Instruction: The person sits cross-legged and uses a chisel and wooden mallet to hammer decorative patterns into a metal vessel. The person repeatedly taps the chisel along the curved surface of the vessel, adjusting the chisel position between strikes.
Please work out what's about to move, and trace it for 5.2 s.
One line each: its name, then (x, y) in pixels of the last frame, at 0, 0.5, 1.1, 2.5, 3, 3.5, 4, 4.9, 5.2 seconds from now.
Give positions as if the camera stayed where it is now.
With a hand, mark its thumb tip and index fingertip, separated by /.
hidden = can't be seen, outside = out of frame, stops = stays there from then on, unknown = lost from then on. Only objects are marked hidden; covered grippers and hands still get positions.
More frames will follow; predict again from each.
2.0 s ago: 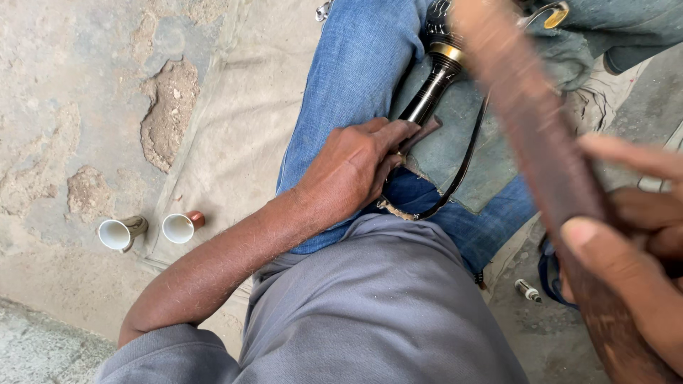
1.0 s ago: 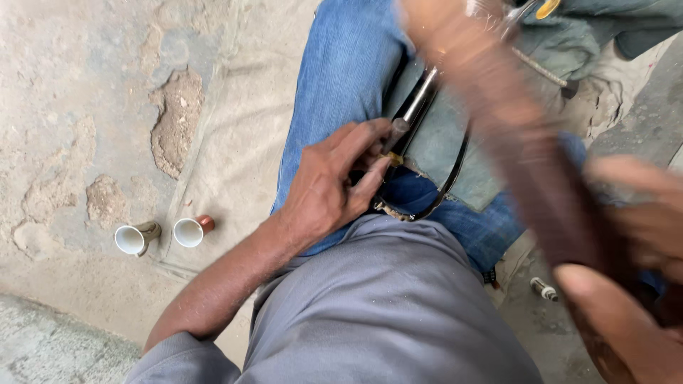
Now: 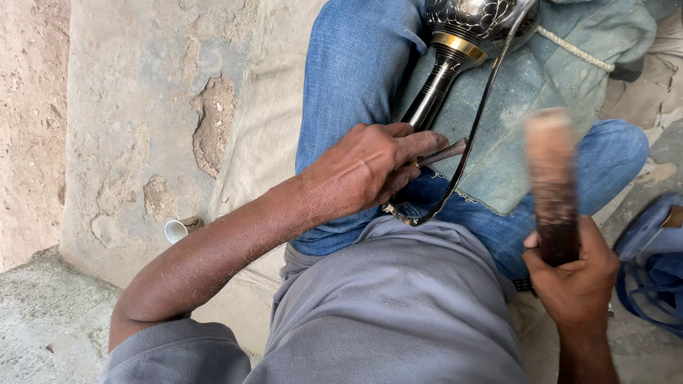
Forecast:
wooden mallet stick: (554, 189) (545, 204) (521, 234) (625, 194) (597, 193) (531, 213) (519, 225) (612, 139) (654, 95)
small steel chisel: (440, 155) (441, 165) (441, 192) (429, 153) (444, 167) (447, 180) (437, 187) (418, 152) (408, 145)
left hand: (416, 168)/(443, 139) (414, 171)/(452, 151) (415, 177)/(452, 181) (412, 174)/(428, 146) (412, 159)/(446, 152) (420, 158)/(457, 159) (410, 165)/(454, 168) (402, 173)/(428, 137) (393, 171)/(410, 133)
right hand: (529, 242)/(543, 219) (516, 252)/(533, 224) (505, 265)/(522, 254) (547, 238)/(563, 224) (526, 249)/(535, 229) (507, 260)/(519, 238) (507, 263)/(524, 245) (602, 231)/(633, 189) (622, 205)/(627, 146)

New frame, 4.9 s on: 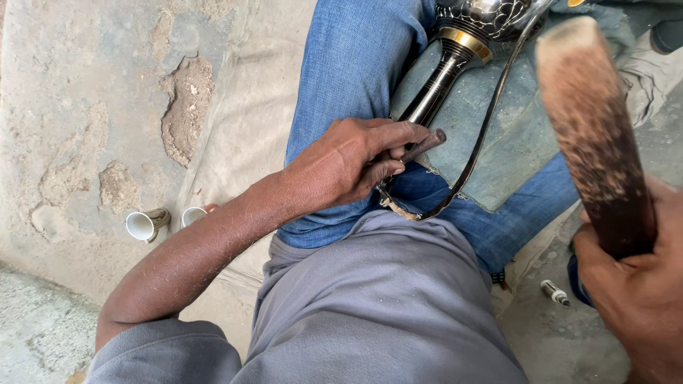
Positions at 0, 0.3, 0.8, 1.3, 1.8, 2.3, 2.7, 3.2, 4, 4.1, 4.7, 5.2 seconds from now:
wooden mallet stick: (598, 144) (648, 105) (516, 122) (532, 155) (557, 144) (541, 175) (618, 227) (570, 211) (588, 193) (509, 195) (519, 196) (510, 197)
small steel chisel: (422, 147) (413, 140) (398, 136) (400, 140) (407, 132) (415, 145) (405, 151) (429, 154) (437, 159) (435, 161) (434, 163) (436, 167)
left hand: (404, 168)/(433, 133) (395, 166)/(416, 128) (392, 168)/(397, 128) (394, 170)/(397, 132) (403, 163)/(406, 123) (404, 165)/(414, 132) (393, 167)/(416, 142) (415, 173)/(438, 145) (418, 175)/(455, 142) (414, 177)/(450, 146) (415, 179)/(447, 152) (416, 179)/(453, 155)
right hand: (584, 229)/(615, 191) (612, 205)/(620, 151) (610, 187)/(604, 118) (608, 202)/(615, 153) (602, 218)/(610, 155) (611, 238)/(616, 181) (580, 238)/(602, 222) (507, 243)/(525, 230) (512, 231)/(530, 206) (508, 233)/(523, 208) (509, 231)/(525, 205) (509, 231)/(523, 216)

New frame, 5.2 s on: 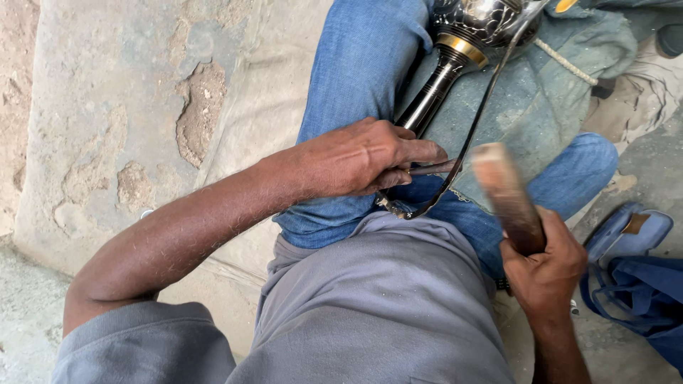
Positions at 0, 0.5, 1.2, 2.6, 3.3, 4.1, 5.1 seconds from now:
wooden mallet stick: (509, 201) (561, 198) (501, 203) (565, 215) (601, 226) (495, 183) (515, 171)
small steel chisel: (432, 169) (432, 168) (431, 170) (434, 171) (424, 156) (407, 148) (412, 149)
left hand: (413, 180)/(449, 157) (415, 184)/(451, 162) (418, 185)/(451, 162) (416, 184)/(456, 160) (409, 167)/(433, 143) (394, 170)/(415, 135) (392, 172)/(418, 137)
right hand: (508, 234)/(522, 219) (509, 227)/(530, 214) (505, 232)/(521, 218) (510, 230)/(542, 212) (562, 239)/(614, 203) (507, 225)/(532, 183) (500, 220)/(538, 179)

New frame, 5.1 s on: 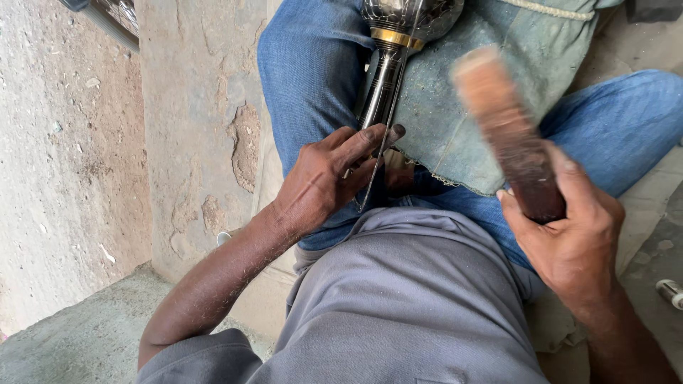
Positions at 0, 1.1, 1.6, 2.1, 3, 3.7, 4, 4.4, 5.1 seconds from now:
wooden mallet stick: (509, 139) (534, 133) (502, 155) (494, 166) (493, 155) (599, 127) (593, 153) (493, 150) (659, 240)
small steel chisel: (386, 141) (392, 145) (395, 148) (397, 151) (396, 151) (385, 144) (388, 148) (387, 147) (342, 144)
left hand: (374, 167)/(387, 128) (375, 166)/(396, 130) (379, 166)/(402, 131) (380, 165)/(401, 132) (383, 166)/(400, 133) (379, 163)/(392, 126) (377, 166)/(391, 137) (377, 168)/(390, 135) (346, 169)/(341, 135)
right hand: (507, 197)/(535, 143) (508, 197)/(537, 156) (504, 205)/(521, 157) (504, 206)/(527, 160) (518, 193)/(543, 152) (532, 190)/(562, 169) (510, 186)/(543, 165) (498, 191)/(519, 164) (568, 222)/(593, 232)

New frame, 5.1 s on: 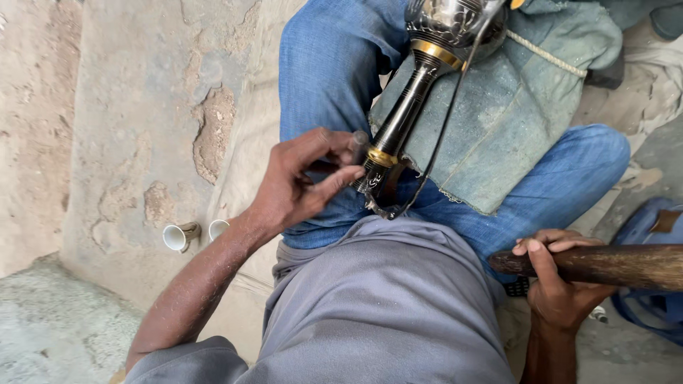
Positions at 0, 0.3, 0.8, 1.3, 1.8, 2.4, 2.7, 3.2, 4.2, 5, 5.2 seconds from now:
wooden mallet stick: (603, 266) (620, 258) (654, 169) (489, 118) (636, 210) (538, 195) (523, 204) (531, 202) (586, 211) (619, 232) (623, 256)
small steel chisel: (357, 149) (365, 136) (369, 132) (370, 138) (423, 152) (432, 165) (428, 163) (427, 167) (421, 171) (415, 173) (421, 175)
black and gold metal vessel: (427, 71) (425, 63) (405, 62) stops
left hand: (357, 175)/(358, 140) (372, 164)/(367, 131) (378, 166)/(373, 125) (379, 167)/(373, 128) (407, 174)/(434, 143) (408, 160)/(448, 146) (410, 174)/(441, 141) (404, 185)/(436, 155) (403, 187)/(432, 162) (407, 188)/(441, 158) (404, 189)/(442, 162)
right hand: (533, 244)/(553, 255) (528, 239)/(544, 244) (576, 190)/(611, 159) (580, 161)/(577, 97) (543, 241)/(577, 220) (518, 247)/(529, 220) (517, 247)/(527, 224) (513, 242)/(531, 216) (511, 240)/(534, 225) (520, 243)/(548, 231) (520, 246)/(549, 236)

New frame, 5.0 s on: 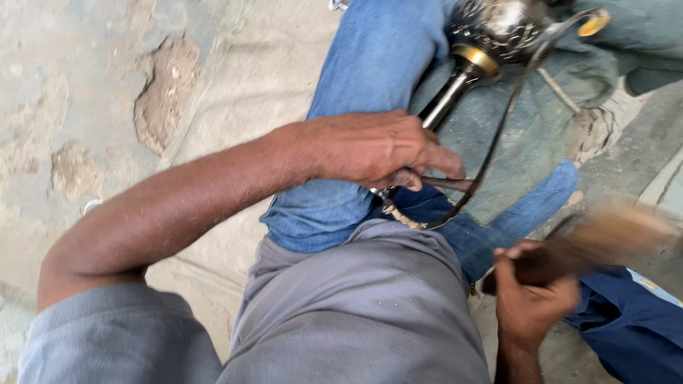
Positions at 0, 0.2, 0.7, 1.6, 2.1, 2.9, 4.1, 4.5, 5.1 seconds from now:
wooden mallet stick: (582, 247) (585, 267) (504, 226) (578, 274) (508, 230) (497, 230) (573, 262) (570, 236) (571, 227)
left hand: (430, 197)/(474, 174) (422, 195)/(466, 175) (414, 194)/(457, 177) (425, 200)/(469, 181) (421, 197)/(472, 180) (425, 195)/(471, 180) (421, 195)/(462, 183) (429, 184)/(467, 162) (426, 183)/(461, 158)
right hand: (498, 249)/(525, 241) (499, 252)/(528, 246) (487, 255)/(509, 236) (502, 249)/(534, 245) (489, 257)/(514, 242) (486, 257)/(505, 241) (484, 248)/(515, 238) (491, 244)/(517, 233) (502, 234)/(529, 217)

